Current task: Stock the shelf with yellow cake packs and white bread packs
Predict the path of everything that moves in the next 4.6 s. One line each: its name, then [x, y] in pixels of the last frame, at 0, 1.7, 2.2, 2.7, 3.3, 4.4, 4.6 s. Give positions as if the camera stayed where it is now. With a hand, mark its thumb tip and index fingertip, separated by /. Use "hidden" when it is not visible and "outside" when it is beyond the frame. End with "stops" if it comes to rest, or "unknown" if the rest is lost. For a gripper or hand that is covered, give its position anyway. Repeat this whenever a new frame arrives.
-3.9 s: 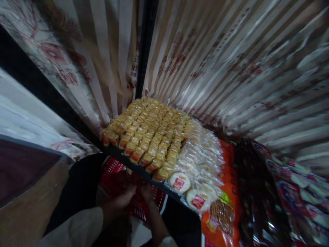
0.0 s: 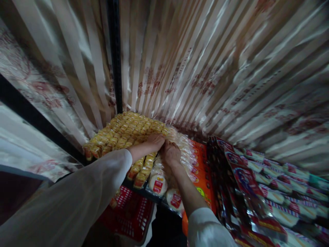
yellow cake pack: hidden hidden hidden [123, 205] [127, 201] [162, 145] [162, 145]

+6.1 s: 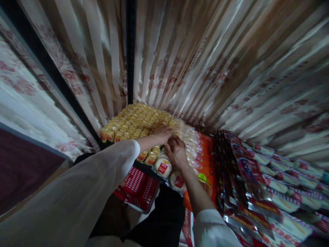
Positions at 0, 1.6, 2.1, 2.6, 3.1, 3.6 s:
yellow cake pack: hidden hidden [125, 177] [131, 174] [163, 136] [167, 138]

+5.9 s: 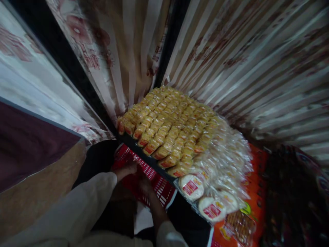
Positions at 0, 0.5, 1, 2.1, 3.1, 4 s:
yellow cake pack: hidden hidden [147, 176] [211, 165] [201, 154] [198, 155]

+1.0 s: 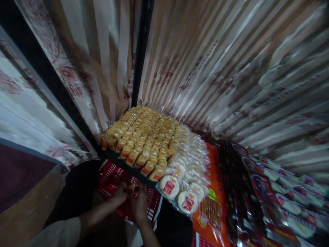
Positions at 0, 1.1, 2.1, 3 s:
yellow cake pack: [132, 188] [176, 161] [172, 155] [170, 157]
left hand: [130, 194]/[128, 192] [165, 188]/[170, 173] [163, 199]/[172, 184] [162, 225]/[165, 214]
right hand: [134, 187]/[133, 181] [185, 165]/[182, 156] [171, 160]/[169, 153] unknown

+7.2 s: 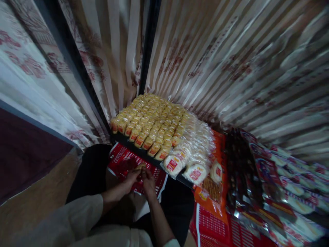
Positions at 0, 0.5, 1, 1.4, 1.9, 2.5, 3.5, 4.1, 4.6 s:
yellow cake pack: [140, 168] [141, 176] [151, 176] [183, 163] [179, 145] [175, 145] [173, 148] [170, 154] [175, 149]
left hand: [142, 171]/[142, 170] [138, 177]/[142, 174] [149, 180]/[158, 173] [163, 176]/[170, 167] [170, 187]/[176, 175] [167, 186]/[181, 176] [160, 185]/[171, 178] [152, 176]/[161, 173] [158, 172]/[167, 158]
right hand: [143, 169]/[141, 168] [149, 176]/[148, 172] [157, 184]/[161, 171] [185, 169]/[189, 160] [183, 149]/[182, 149] [174, 149]/[178, 141] [163, 156]/[172, 147] [172, 158]/[177, 152] [177, 152]/[180, 146]

